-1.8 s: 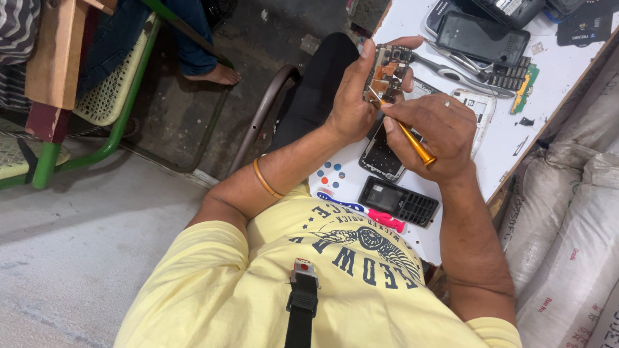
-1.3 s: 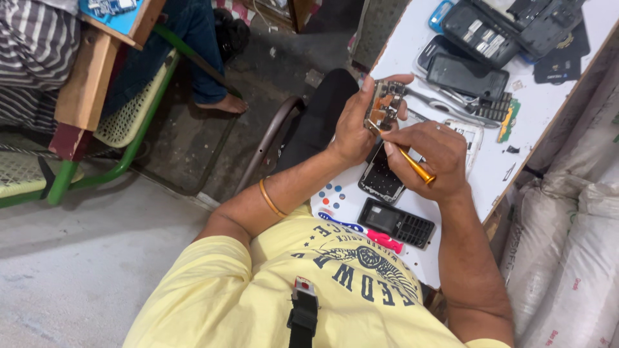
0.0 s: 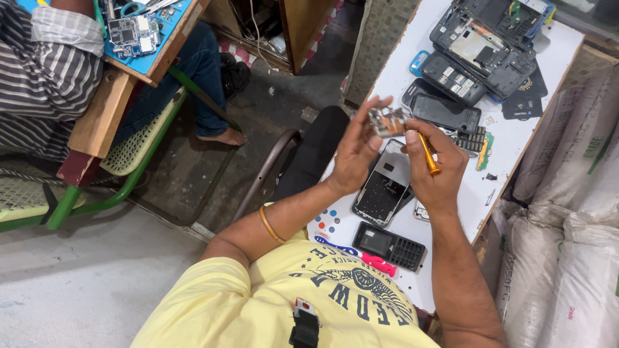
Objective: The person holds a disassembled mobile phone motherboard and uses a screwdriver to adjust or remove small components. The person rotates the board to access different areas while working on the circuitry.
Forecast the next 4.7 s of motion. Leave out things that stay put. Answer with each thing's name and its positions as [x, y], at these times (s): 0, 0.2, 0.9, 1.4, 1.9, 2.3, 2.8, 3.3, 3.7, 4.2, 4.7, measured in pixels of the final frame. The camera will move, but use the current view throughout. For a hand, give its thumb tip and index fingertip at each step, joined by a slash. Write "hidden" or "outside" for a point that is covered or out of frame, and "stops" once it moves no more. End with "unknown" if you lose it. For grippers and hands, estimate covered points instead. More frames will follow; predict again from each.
phone motherboard with copper foil: [390, 121] [401, 137] [390, 161] [386, 131] [384, 129] [377, 126] [378, 131] [383, 137] [382, 132] stops
orange precision screwdriver: [425, 147] [434, 147] [434, 157] [434, 151] [433, 155] [430, 155] [447, 148] [451, 148] [450, 145] [424, 154] [411, 161]
left hand: [379, 139]/[377, 97] [393, 164]/[392, 117] [376, 185]/[405, 136] [366, 132]/[395, 103] [365, 134]/[395, 109] [346, 118]/[395, 118] [348, 120]/[398, 119] [357, 132]/[403, 118] [355, 123]/[402, 116] [354, 120]/[400, 114] [361, 122]/[402, 117]
right hand: [412, 134]/[411, 123] [415, 136]/[420, 125] [410, 155]/[417, 141] [424, 140]/[422, 130] [424, 145]/[426, 132] [418, 144]/[416, 133] [441, 136]/[428, 131] [448, 137]/[433, 135] [444, 134]/[431, 130] [413, 147]/[416, 136] [399, 150]/[402, 140]

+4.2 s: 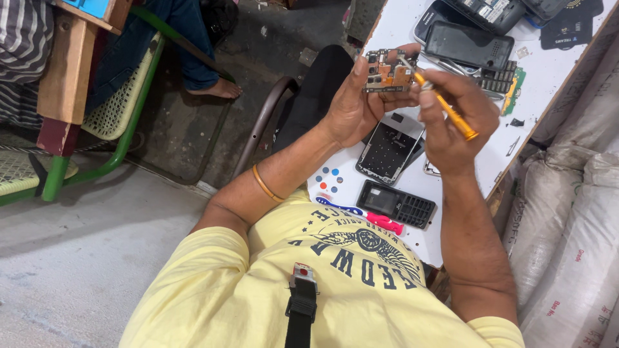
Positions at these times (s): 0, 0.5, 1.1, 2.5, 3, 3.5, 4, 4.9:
phone motherboard with copper foil: [390, 72] [393, 76] [384, 68] [391, 78] [389, 76] [381, 69] [376, 71] [381, 77]
orange precision screwdriver: [440, 100] [424, 109] [433, 104] [412, 110] [403, 118] [396, 119] [426, 107] [417, 108]
left hand: [355, 63]/[410, 51] [364, 65]/[413, 55] [352, 57]/[393, 33] [363, 63]/[416, 59] [355, 66]/[405, 53] [349, 57]/[392, 39] [346, 52]/[391, 45] [351, 58]/[407, 70]
right hand: [426, 91]/[430, 77] [409, 96]/[413, 83] [417, 91]/[419, 79] [398, 103]/[402, 83] [391, 110]/[393, 92] [384, 112]/[383, 97] [411, 96]/[411, 83] [401, 98]/[407, 80]

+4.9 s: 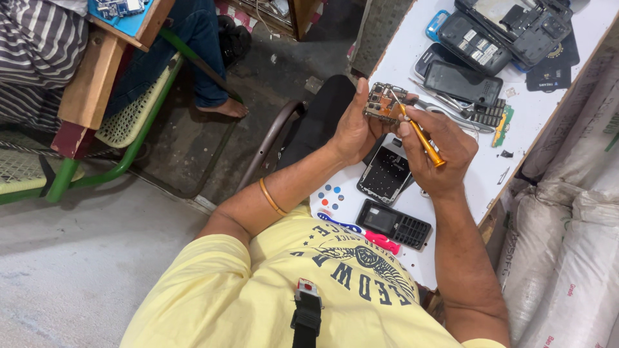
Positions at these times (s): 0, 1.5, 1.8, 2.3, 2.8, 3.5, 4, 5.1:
phone motherboard with copper foil: [386, 102] [396, 114] [397, 114] [403, 113] [399, 103] [401, 102] [405, 98] [408, 98]
orange precision screwdriver: [419, 132] [437, 119] [440, 121] [445, 119] [445, 115] [435, 123] [440, 123] [442, 121]
left hand: [360, 84]/[410, 98] [367, 90]/[414, 76] [367, 93]/[417, 88] [384, 93]/[405, 105] [373, 85]/[392, 98] [376, 88]/[397, 101] [380, 89]/[394, 90] [383, 91]/[395, 98]
right hand: [404, 122]/[410, 107] [422, 111]/[427, 102] [422, 111]/[429, 101] [428, 110]/[438, 101] [427, 108]/[438, 95] [418, 111]/[422, 101] [421, 108]/[428, 99] [423, 108]/[431, 100]

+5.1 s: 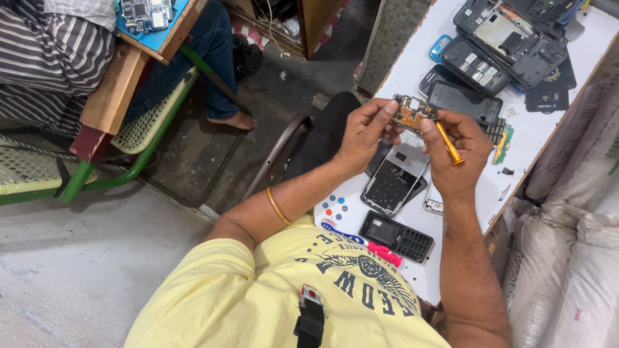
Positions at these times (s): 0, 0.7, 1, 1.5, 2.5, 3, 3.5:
orange precision screwdriver: [445, 137] [449, 136] [445, 137] [448, 138] [455, 140] [460, 140] [471, 143]
left hand: [390, 106]/[401, 113] [392, 111]/[403, 114] [390, 109]/[401, 113] [393, 109]/[402, 111] [403, 121]/[408, 122] [403, 127]/[408, 126] [407, 128]/[410, 140]
right hand: [427, 123]/[435, 116] [432, 121]/[438, 115] [429, 122]/[433, 116] [433, 122]/[436, 116] [439, 123]/[443, 116] [443, 122]/[444, 114] [448, 126]/[451, 121]

